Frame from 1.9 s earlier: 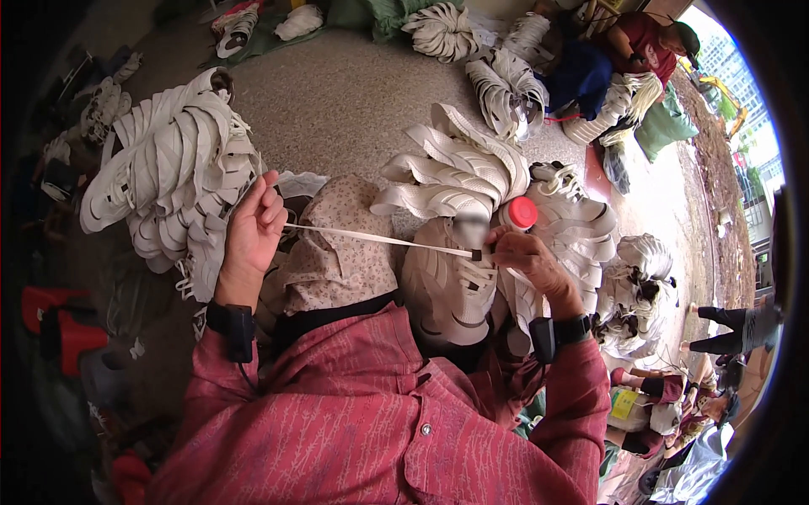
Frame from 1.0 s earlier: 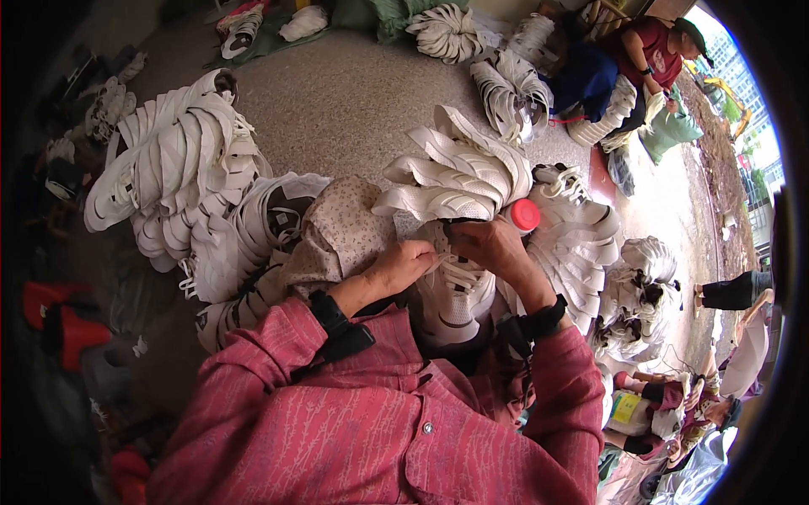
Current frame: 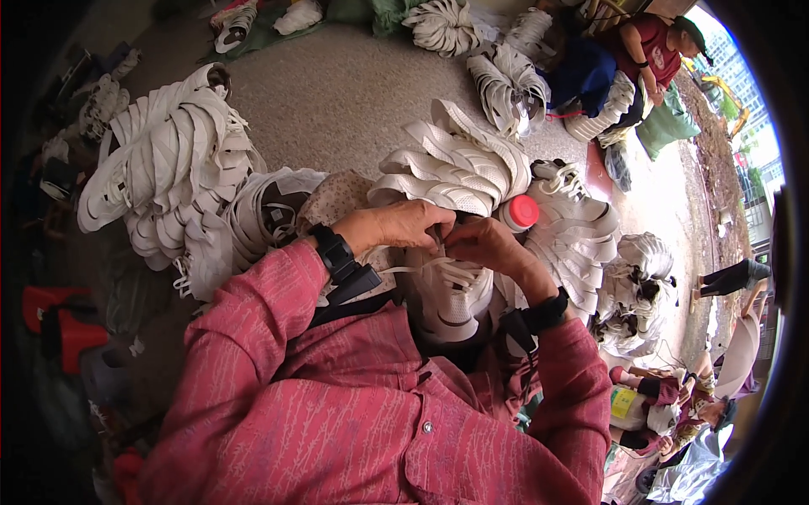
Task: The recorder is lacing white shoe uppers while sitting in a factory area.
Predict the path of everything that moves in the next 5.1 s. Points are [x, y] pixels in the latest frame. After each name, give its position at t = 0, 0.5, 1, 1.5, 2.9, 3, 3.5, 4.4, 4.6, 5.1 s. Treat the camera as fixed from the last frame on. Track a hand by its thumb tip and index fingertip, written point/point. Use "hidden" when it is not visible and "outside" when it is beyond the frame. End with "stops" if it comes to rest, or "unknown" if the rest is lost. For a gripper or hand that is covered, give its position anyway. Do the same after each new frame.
white shoe upper: [450, 280] [455, 279] [458, 277] [453, 278] [458, 278] [458, 278] [456, 274] [468, 283] [455, 280] [457, 281]
white shoelace: [447, 269] [468, 267] [478, 246] [462, 265] [466, 255] [467, 255] [475, 247] [474, 262] stops
left hand: [434, 253]/[444, 233] [447, 264]/[444, 253] [445, 269]/[436, 262] [454, 238]/[453, 242] [466, 243]/[474, 228] [467, 239]/[475, 228] [452, 221]/[447, 226] [478, 240]/[483, 234] [476, 242]/[478, 237] [475, 251]/[478, 245]
right hand: [455, 257]/[449, 248] [506, 207]/[503, 208] [598, 187]/[589, 180] [494, 261]/[490, 267] [492, 220]/[496, 240] [492, 220]/[494, 237] [578, 230]/[566, 229] [508, 245]/[499, 250] [496, 256]/[489, 263] [492, 253]/[488, 261]

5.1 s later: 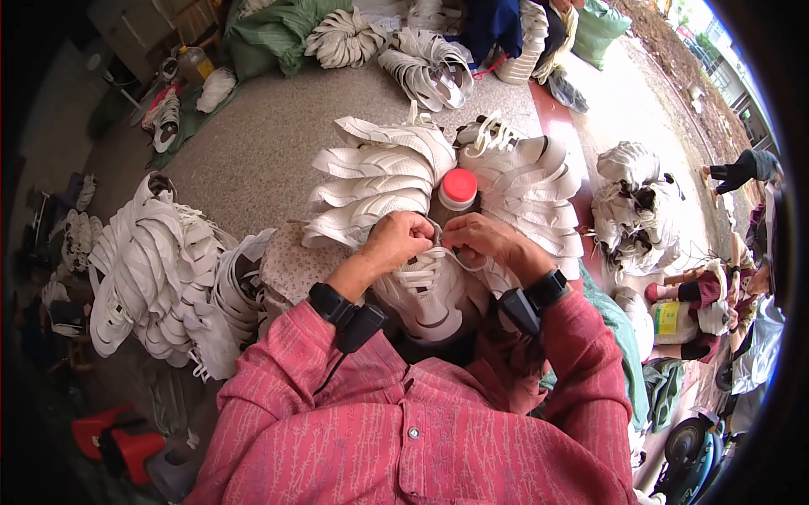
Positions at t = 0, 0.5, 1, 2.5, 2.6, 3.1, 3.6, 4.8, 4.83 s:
white shoe upper: [423, 280] [423, 280] [411, 276] [408, 277] [407, 277] [415, 275] [418, 275] [411, 277] [411, 277]
white shoelace: [430, 260] [426, 262] [382, 251] [398, 250] [397, 248] [409, 251] [407, 255] [353, 245] [353, 246]
left hand: [429, 245]/[431, 237] [429, 247]/[430, 237] [362, 230]/[362, 234] [343, 237]/[344, 239] [337, 233]/[339, 234] [377, 266]/[373, 264] [366, 251]/[382, 248] [237, 220]/[253, 205] [238, 217]/[254, 201]
right hand: [446, 240]/[447, 249] [445, 241]/[453, 253] [469, 205]/[443, 223] [440, 238]/[445, 241] [435, 239]/[443, 244] [443, 213]/[442, 232] [439, 210]/[445, 232] [488, 205]/[484, 187] [469, 216]/[461, 203]

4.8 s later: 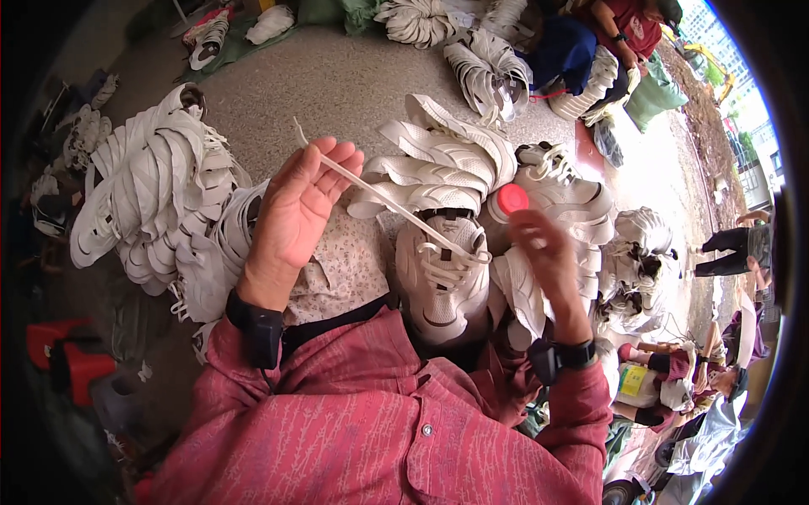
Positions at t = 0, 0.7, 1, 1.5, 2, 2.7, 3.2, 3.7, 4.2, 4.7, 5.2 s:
white shoelace: [423, 229] [433, 268] [433, 268] [435, 268] [433, 268] [443, 263] [459, 251] [453, 249] [447, 254] [448, 246] [430, 223]
left hand: [305, 156]/[328, 145] [409, 234]/[414, 240] [405, 240]/[407, 248] [414, 241]/[410, 246] [421, 241]/[417, 248] [425, 263]/[416, 271] [425, 238]/[420, 243] [434, 240]/[422, 249] [424, 211]/[420, 211] [398, 204]/[405, 207] [428, 310]/[449, 258]
right hand: [518, 233]/[515, 218] [436, 243]/[432, 236] [436, 248]/[430, 235] [435, 246]/[430, 242] [434, 241]/[430, 236] [443, 237]/[441, 237] [514, 231]/[516, 229] [512, 223]/[511, 217] [485, 248]/[487, 256] [482, 283]/[476, 293] [472, 266]/[465, 256]

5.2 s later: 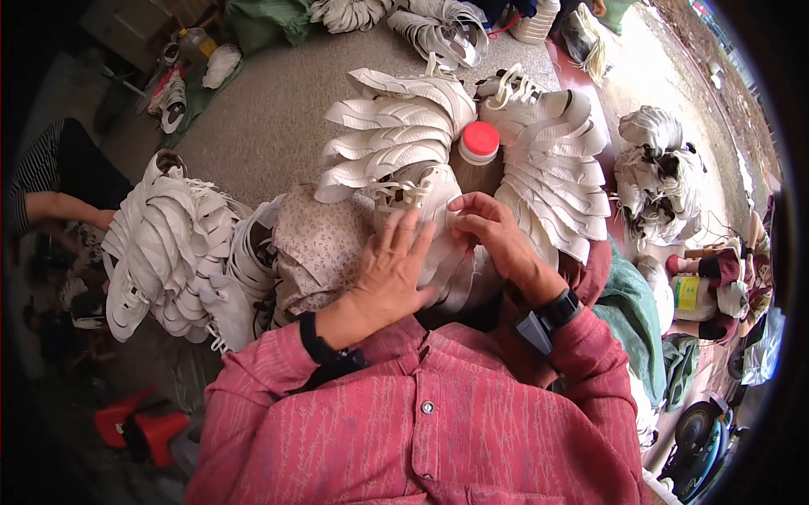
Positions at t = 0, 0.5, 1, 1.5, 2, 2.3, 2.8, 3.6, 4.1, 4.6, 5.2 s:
white shoe upper: [423, 227] [422, 204] [402, 167] [380, 80] [365, 142] [365, 142] [395, 123] [382, 145] stops
white shoelace: [404, 193] [406, 188] [425, 142] [452, 79] hidden hidden hidden hidden hidden hidden hidden
stack of unlaced white shoe uppers: [461, 284] [438, 274] [430, 252] [444, 249] [435, 246] [433, 260] [434, 234] [436, 251] [438, 254] [447, 260] [448, 251]
left hand: [430, 279]/[430, 221] [388, 212]/[383, 207] [344, 163]/[340, 167] [298, 28]/[298, 26] [288, 181]/[289, 150] [392, 222]/[385, 178] [367, 152]/[382, 114] [406, 206]/[375, 159] [437, 219]/[430, 161] [420, 225]/[418, 175] [441, 310]/[468, 262]
right hand: [460, 222]/[452, 213] [429, 228]/[462, 188] [417, 202]/[452, 185] [487, 183]/[452, 169] [456, 169]/[435, 179] [468, 169]/[434, 170] [477, 162]/[448, 163] [494, 186]/[472, 168] [436, 250]/[482, 170] [456, 340]/[482, 252] [602, 350]/[609, 345]

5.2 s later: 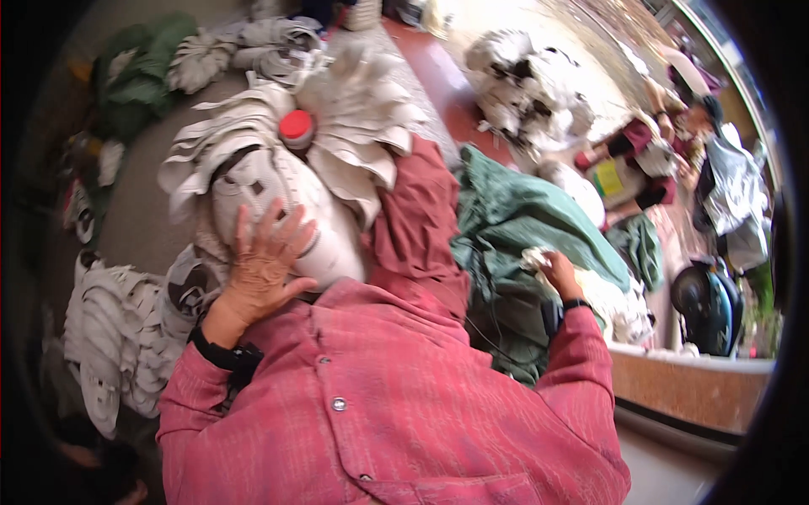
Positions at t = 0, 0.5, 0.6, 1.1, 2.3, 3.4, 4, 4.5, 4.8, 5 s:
stack of unlaced white shoe uppers: [288, 221] [272, 222] [270, 224] [277, 221] [276, 229] [276, 229] [286, 229] stops
white shoelace: [537, 259] [537, 260] [538, 262] [544, 261] [199, 274] [325, 289] [327, 287] [324, 287] [320, 289] [318, 289]
left hand: [310, 276]/[309, 223] [295, 306]/[298, 280] [294, 295]/[296, 263] [323, 276]/[322, 218] [85, 368]/[88, 371] [267, 202]/[268, 194] [290, 214]/[280, 204] [288, 216]/[279, 205] [286, 212]/[278, 204] [280, 212]/[272, 204]
right hand: [540, 265]/[545, 258] [542, 265]/[547, 264] [540, 265]/[547, 263] [550, 252]/[557, 252] [460, 122]/[452, 164] [323, 191]/[319, 185] [313, 200]/[309, 196] [308, 196]/[301, 191] [297, 191]/[278, 185] [305, 200]/[284, 188]

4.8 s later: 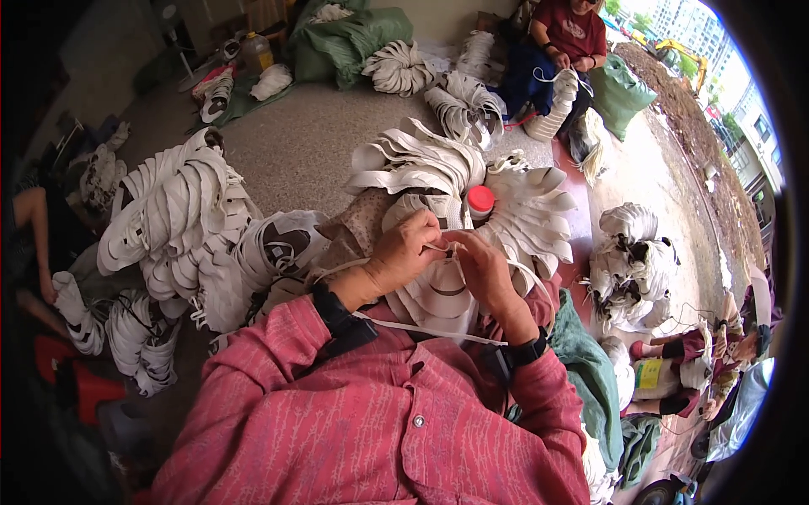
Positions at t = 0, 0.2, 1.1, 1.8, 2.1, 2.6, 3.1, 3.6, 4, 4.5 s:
white shoelace: [430, 331] [427, 329] [426, 330] [361, 279] [342, 276] [434, 278] [376, 249] [377, 254] [435, 251] [492, 267]
left hand: [440, 257]/[438, 247] [436, 253]/[435, 244] [439, 256]/[437, 243] [338, 218]/[330, 214] [234, 249]/[224, 236] [390, 264]/[381, 261] [170, 232]/[175, 228] [120, 250]/[127, 234] [306, 228]/[317, 220] [454, 242]/[453, 232]
right hand: [463, 249]/[453, 235] [461, 259]/[452, 239] [460, 255]/[458, 251] [461, 267]/[461, 247] [473, 275]/[479, 269] [544, 318]/[529, 292] [671, 343]/[669, 328] [645, 348]/[645, 340] [577, 244]/[573, 233] [470, 264]/[469, 266]

